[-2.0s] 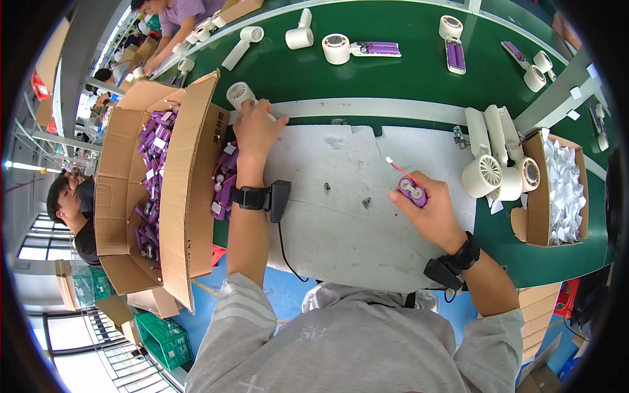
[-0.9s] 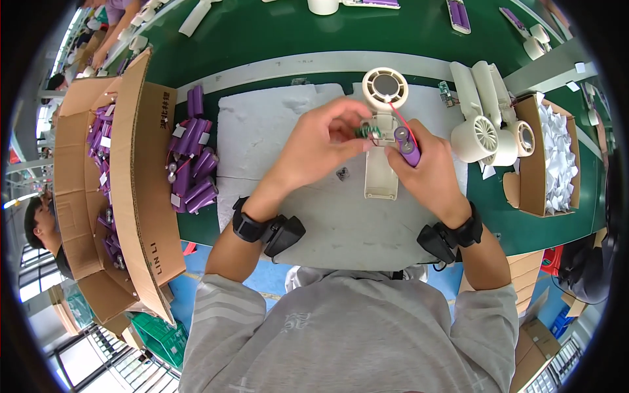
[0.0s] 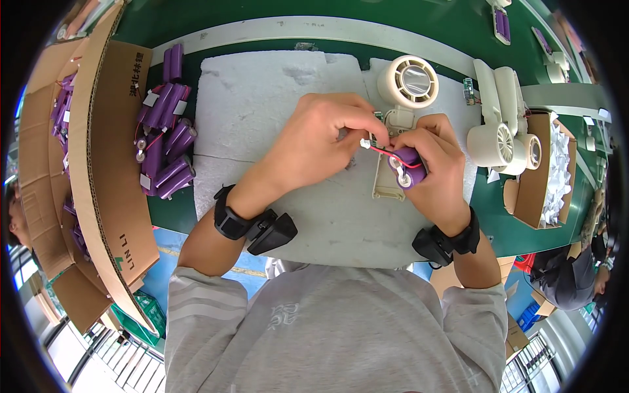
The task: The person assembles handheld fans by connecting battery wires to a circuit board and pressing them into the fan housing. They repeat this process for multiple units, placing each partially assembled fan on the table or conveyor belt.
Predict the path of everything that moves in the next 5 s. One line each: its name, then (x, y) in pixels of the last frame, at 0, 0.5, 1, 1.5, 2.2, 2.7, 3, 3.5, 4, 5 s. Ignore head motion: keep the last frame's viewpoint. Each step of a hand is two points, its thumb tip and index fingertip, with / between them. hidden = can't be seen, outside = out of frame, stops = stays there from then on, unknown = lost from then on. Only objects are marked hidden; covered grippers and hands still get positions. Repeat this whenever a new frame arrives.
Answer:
purple battery pack: (409, 167) (454, 153) (432, 164) (433, 163) (428, 166) (419, 168) (411, 180) stops
small green circuit board: (377, 133) (379, 137) (390, 124) (390, 128) (380, 133) (394, 131) (398, 133) (405, 131) (403, 139) (401, 138)
left hand: (358, 138)/(377, 134) (371, 153)/(389, 142) (396, 141)/(389, 141) (390, 139)/(384, 141) (376, 153)/(387, 130) (372, 144)/(394, 121) (374, 143)/(399, 121) (377, 142)/(391, 126) (378, 141)/(394, 131) (375, 144)/(396, 127)
right hand: (393, 155)/(398, 146) (416, 139)/(427, 131) (392, 157)/(405, 129) (402, 147)/(405, 136) (395, 155)/(400, 149) (395, 156)/(399, 151) (399, 150)/(406, 128) (397, 145)/(408, 118) (397, 149)/(408, 126) (405, 148)/(409, 129)

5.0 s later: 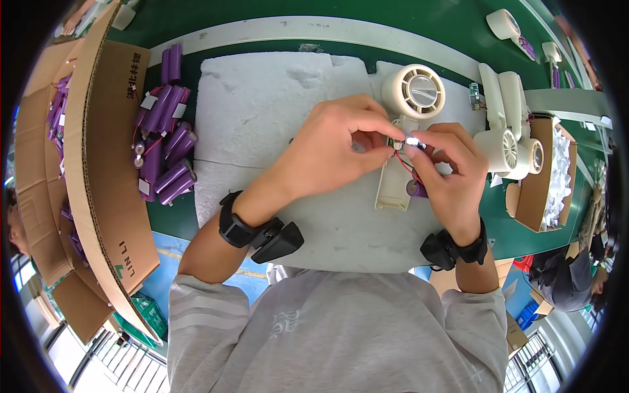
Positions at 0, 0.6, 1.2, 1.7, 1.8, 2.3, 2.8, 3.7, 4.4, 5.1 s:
purple battery pack: (419, 189) (419, 189) (419, 189) (419, 189) (419, 189) (423, 187) (425, 186) (423, 188) (432, 189) (432, 189)
left hand: (380, 149)/(403, 133) (385, 148)/(405, 131) (386, 143)/(405, 126) (381, 144)/(409, 138) (383, 145)/(411, 139) (385, 152)/(414, 139) (391, 152)/(411, 141) (382, 151)/(408, 138) (390, 153)/(418, 140) (401, 154)/(422, 144)
right hand: (410, 153)/(415, 135) (409, 151)/(416, 138) (412, 148)/(418, 134) (409, 146)/(422, 137) (409, 150)/(423, 141) (438, 200)/(444, 191) (438, 198)/(440, 190) (435, 202)/(439, 197) (578, 195)/(587, 187) outside

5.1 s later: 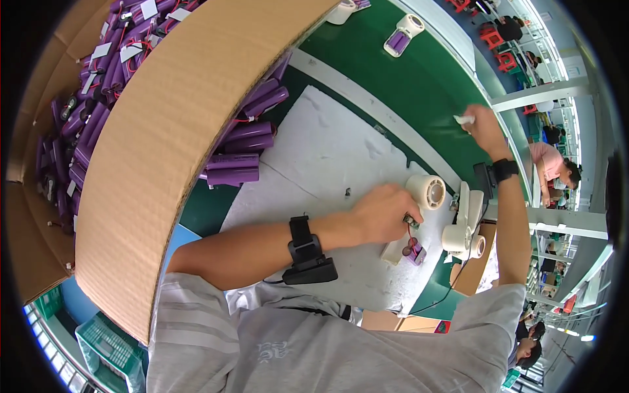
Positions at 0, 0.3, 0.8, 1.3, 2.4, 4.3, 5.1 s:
white handheld fan housing: (413, 214) (401, 227) (411, 213) (392, 200) (389, 207) (397, 205) (502, 164)
purple battery pack: (415, 252) (415, 252) (415, 252) (411, 258) (392, 245) (388, 238) (499, 173)
white handheld fan housing: (468, 120) (371, 94) (319, 104) stops
left hand: (399, 224)/(415, 221) (401, 222)/(415, 220) (405, 223)/(419, 221) (396, 217)/(412, 208) (394, 216)/(410, 210) (393, 225)/(413, 211) (248, 103)/(249, 75)
right hand: (467, 124)/(469, 118) (369, 128)/(362, 114) (444, 273)/(448, 226) (405, 262)/(409, 228) (382, 264)/(404, 229) (385, 246)/(405, 222) (388, 219)/(400, 204)

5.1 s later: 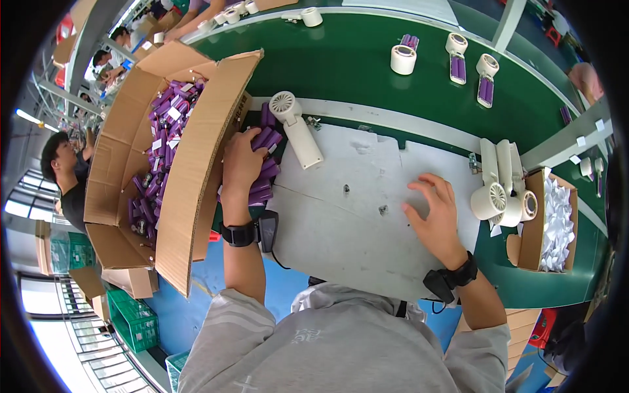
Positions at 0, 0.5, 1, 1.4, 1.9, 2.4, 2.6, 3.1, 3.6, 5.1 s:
purple battery pack: hidden (250, 137) (420, 220) (417, 224) (431, 218) (443, 198) (440, 203) (438, 215) (434, 220) (440, 215)
white handheld fan housing: (305, 17) (305, 17) (305, 17) (320, 17) (417, 47) (425, 183) (421, 187) (424, 197) stops
small green circuit board: hidden hidden hidden hidden (408, 59) (406, 192) stops
left hand: (264, 150)/(258, 130) (262, 147)/(255, 128) (378, 29)/(364, 14) (329, 20)/(322, 1) outside/(422, 10) (412, 158)/(412, 148) (408, 201)/(414, 171) (402, 208)/(411, 194) (392, 201)/(409, 195) (406, 207)/(411, 196)
right hand: (410, 207)/(414, 187) (409, 205)/(416, 187) (415, 198)/(415, 189) (409, 211)/(408, 209) (437, 190)/(430, 193) (422, 189)/(436, 174) (421, 193)/(434, 184) (414, 208)/(419, 200) (415, 213)/(415, 204) (416, 208)/(416, 198)

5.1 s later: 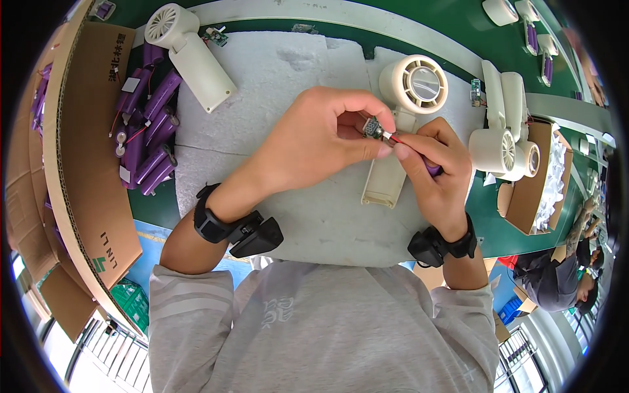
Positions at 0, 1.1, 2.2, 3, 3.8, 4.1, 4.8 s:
small green circuit board: (374, 129) (379, 126) (402, 134) (404, 137) (401, 142) (401, 140) (407, 147)
left hand: (380, 151)/(387, 133) (367, 151)/(382, 118) (373, 142)/(395, 125) (379, 152)/(400, 126) (383, 151)/(400, 125) (384, 148)/(399, 123) (382, 146)/(409, 139)
right hand: (394, 151)/(395, 136) (388, 155)/(387, 143) (394, 145)/(413, 119) (404, 147)/(413, 126) (402, 150)/(410, 135) (406, 146)/(413, 130) (405, 176)/(418, 143)

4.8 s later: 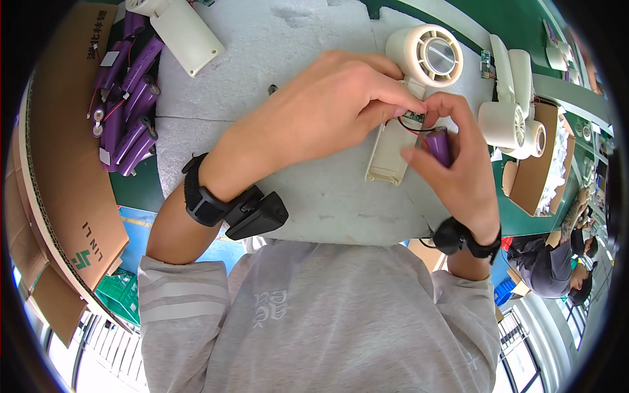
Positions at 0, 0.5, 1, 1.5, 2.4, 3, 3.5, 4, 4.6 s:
purple battery pack: (438, 146) (440, 137) (435, 137) (431, 137) (445, 144) (417, 160) (413, 163) (423, 168) (401, 170)
white handheld fan housing: (408, 102) (409, 103) (410, 105) (405, 101) (411, 106) (388, 84) (392, 86) (395, 87) (397, 87)
small green circuit board: (414, 115) (406, 112) (407, 114) (402, 114) (408, 117) (392, 97) (396, 99) (403, 101) (404, 101)
left hand: (386, 112)/(417, 105) (387, 115)/(418, 107) (385, 116)/(415, 107) (381, 119)/(407, 107) (388, 119)/(415, 107) (363, 109)/(393, 89) (372, 117)/(400, 93) (383, 115)/(404, 93) (373, 113)/(404, 94)
right hand: (410, 146)/(424, 111) (456, 155)/(462, 136) (445, 150)/(449, 140) (438, 160)/(443, 154) (523, 185)/(542, 160) (424, 192)/(406, 130) (413, 206)/(406, 108) (422, 204)/(423, 118) (400, 199)/(402, 134)

